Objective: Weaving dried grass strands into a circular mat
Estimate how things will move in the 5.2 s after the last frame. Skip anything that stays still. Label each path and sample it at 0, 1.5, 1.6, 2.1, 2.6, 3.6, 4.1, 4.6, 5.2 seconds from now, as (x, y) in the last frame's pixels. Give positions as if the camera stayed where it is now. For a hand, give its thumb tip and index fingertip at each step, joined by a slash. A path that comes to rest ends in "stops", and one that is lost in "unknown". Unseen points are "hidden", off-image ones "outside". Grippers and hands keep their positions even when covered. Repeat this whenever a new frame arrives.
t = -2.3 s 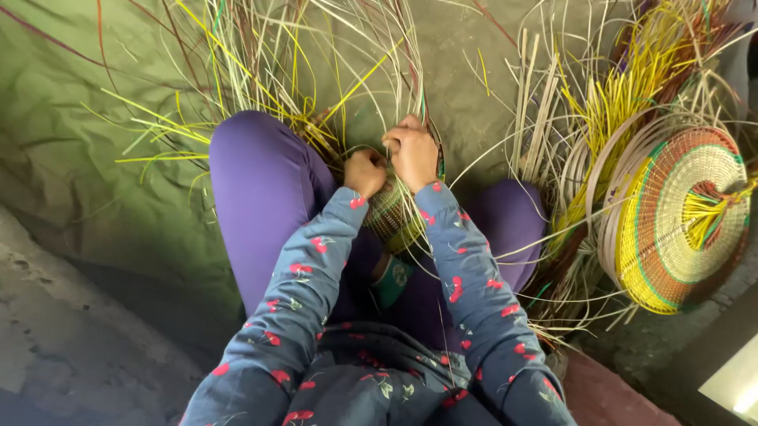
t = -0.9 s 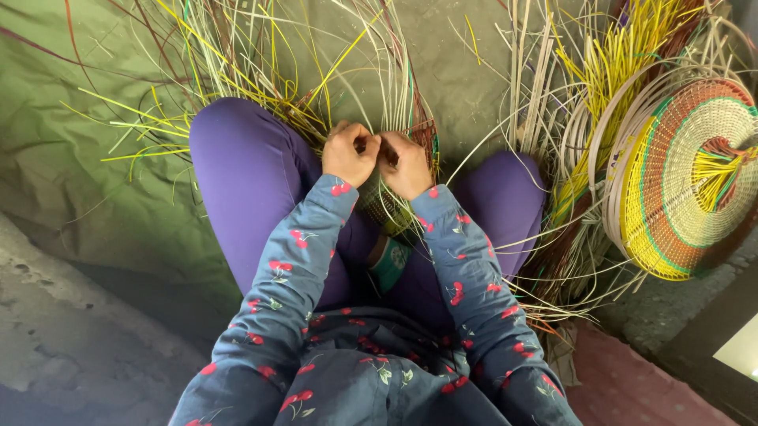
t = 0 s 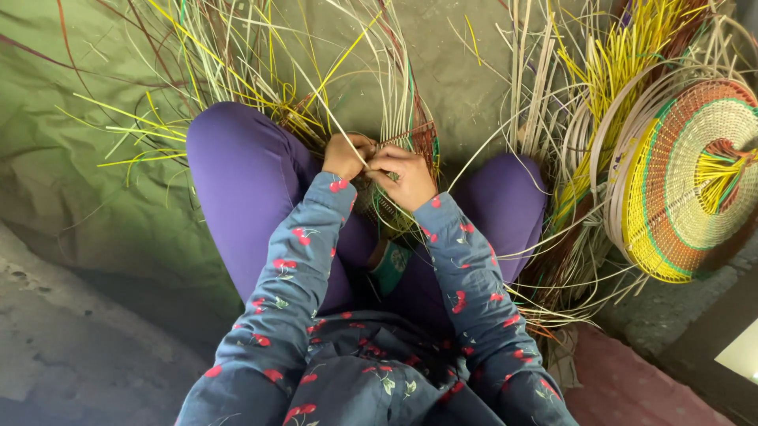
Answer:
right hand: (367, 171)/(366, 172) (409, 119)/(411, 113) (380, 145)/(381, 141) (383, 149)/(380, 145) (383, 150)/(383, 146) (383, 148)/(383, 146) (385, 148)/(380, 146) (384, 151)/(382, 148) (373, 131)/(373, 131)

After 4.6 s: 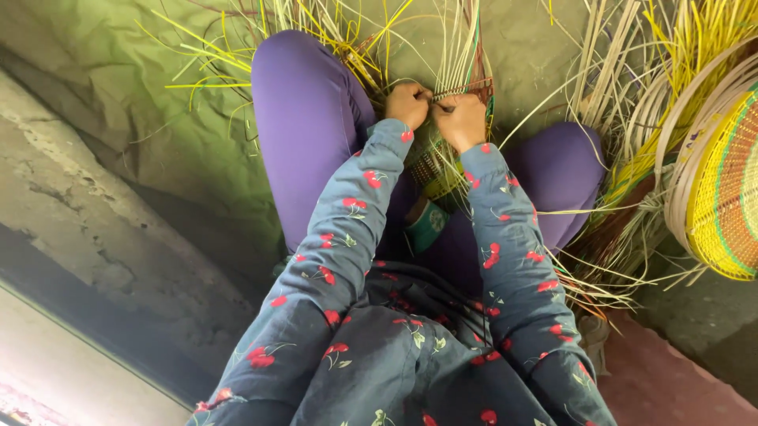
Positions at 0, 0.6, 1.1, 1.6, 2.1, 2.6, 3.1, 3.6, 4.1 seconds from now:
right hand: (436, 106)/(435, 103) (429, 82)/(429, 83) (429, 40)/(427, 35) (427, 81)/(427, 74) (432, 72)/(430, 64) (437, 96)/(439, 99) (443, 95)/(442, 94) (427, 39)/(422, 40) (438, 89)/(437, 85)

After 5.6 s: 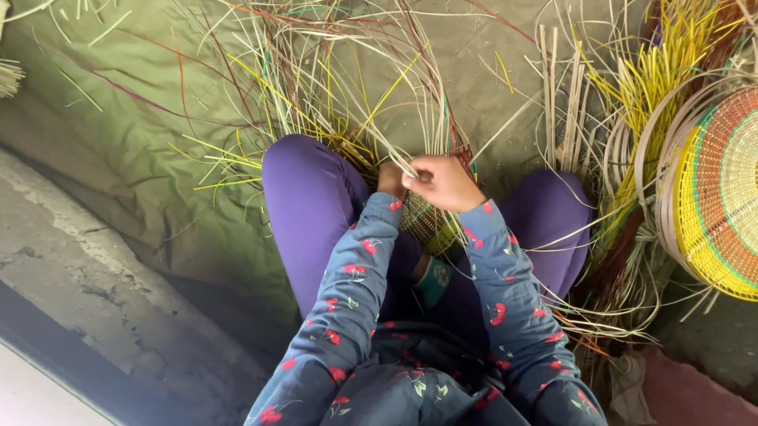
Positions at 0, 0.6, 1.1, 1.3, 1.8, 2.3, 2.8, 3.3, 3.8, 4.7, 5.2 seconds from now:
left hand: (412, 161)/(413, 164) (425, 159)/(420, 161) (423, 165)/(411, 150) (416, 157)/(407, 156) (408, 171)/(402, 166) (422, 159)/(408, 157) (423, 164)/(407, 164) (419, 158)/(416, 155) (429, 164)/(404, 168) (433, 162)/(430, 157) (423, 154)/(411, 165)
right hand: (408, 181)/(406, 180) (431, 170)/(439, 173) (434, 172)/(433, 170) (434, 171)/(434, 167) (436, 172)/(433, 172) (444, 171)/(436, 170) (412, 136)/(413, 134) (424, 149)/(423, 151) (437, 143)/(449, 154) (425, 128)/(437, 122) (430, 137)/(429, 128)

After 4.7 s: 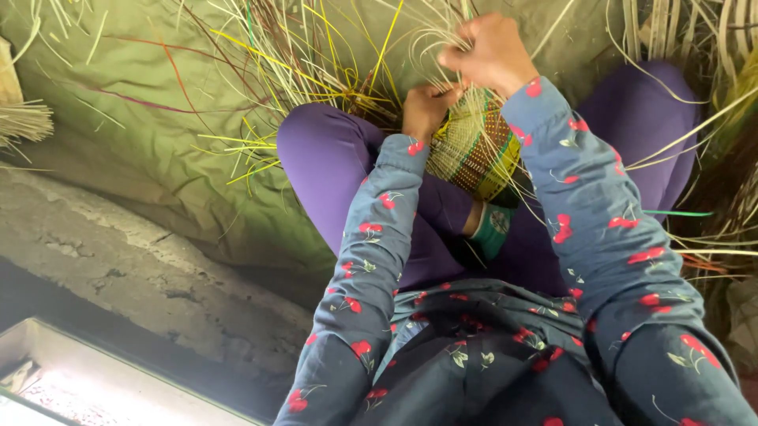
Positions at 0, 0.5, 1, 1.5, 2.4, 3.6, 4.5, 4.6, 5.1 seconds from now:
left hand: (462, 91)/(458, 84) (448, 85)/(436, 101) (460, 87)/(439, 92) (463, 92)/(446, 87) (458, 84)/(442, 96) (463, 84)/(445, 85) (467, 85)/(454, 85) stops
right hand: (440, 55)/(455, 41) (450, 64)/(445, 54) (474, 97)/(465, 104) (465, 106)/(490, 108) (456, 52)/(480, 66) (459, 78)/(463, 74) (465, 106)/(494, 103) (467, 109)/(498, 106) (471, 111)/(494, 110)

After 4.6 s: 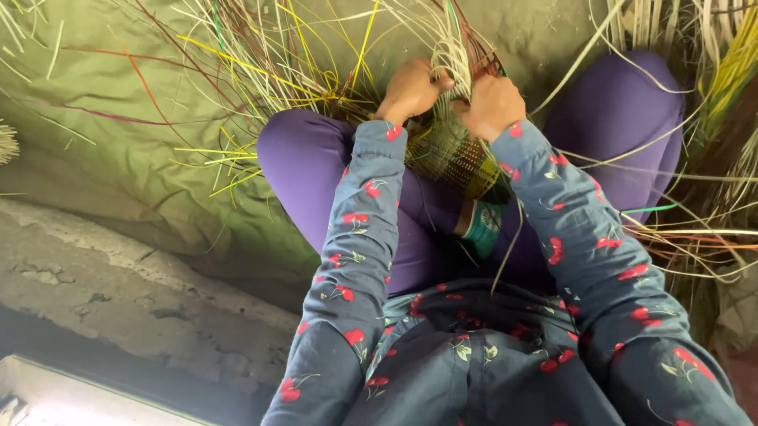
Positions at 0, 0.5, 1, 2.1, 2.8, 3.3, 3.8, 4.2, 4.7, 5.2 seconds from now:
left hand: (452, 82)/(441, 83) (453, 83)/(440, 84) (448, 82)/(429, 82) (458, 78)/(445, 82) (452, 77)/(443, 83) (450, 80)/(441, 77) (455, 78)/(444, 85) (450, 82)/(438, 82) (470, 94)/(449, 83) (457, 89)/(441, 72)
right hand: (452, 106)/(483, 101) (456, 108)/(480, 105) (425, 32)/(432, 35) (457, 102)/(491, 93) (447, 50)/(481, 55) (446, 67)/(469, 66) (465, 97)/(463, 94) (458, 106)/(466, 93) (448, 82)/(455, 79) (441, 77)/(440, 70)

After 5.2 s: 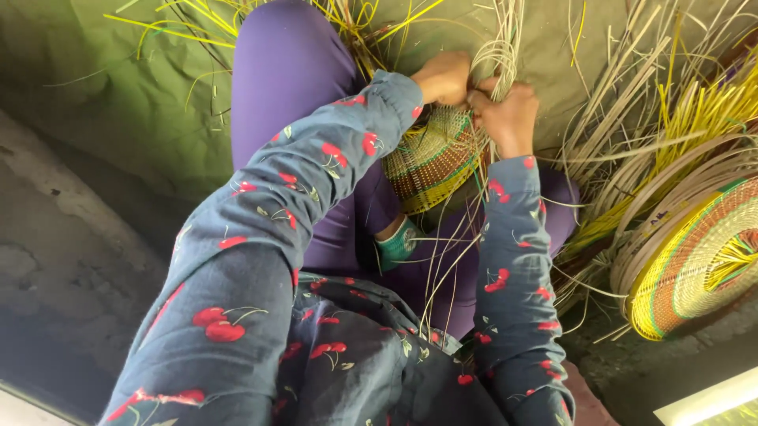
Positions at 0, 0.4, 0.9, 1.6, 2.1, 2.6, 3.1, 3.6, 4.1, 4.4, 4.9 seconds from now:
left hand: (457, 110)/(452, 85) (469, 116)/(457, 99) (480, 114)/(471, 105) (470, 111)/(463, 90) (481, 115)/(464, 97) (467, 99)/(460, 86) (471, 108)/(462, 90) (483, 111)/(477, 86) (483, 109)/(467, 93) (473, 105)/(461, 95) (490, 115)/(477, 94)
right hand: (473, 94)/(474, 87) (464, 124)/(474, 125) (515, 58)/(510, 66) (468, 121)/(489, 136) (497, 73)/(497, 79) (478, 93)/(481, 93) (482, 117)/(479, 124) (493, 95)/(500, 91) (470, 125)/(503, 137) (475, 125)/(487, 122) (502, 92)/(501, 101)

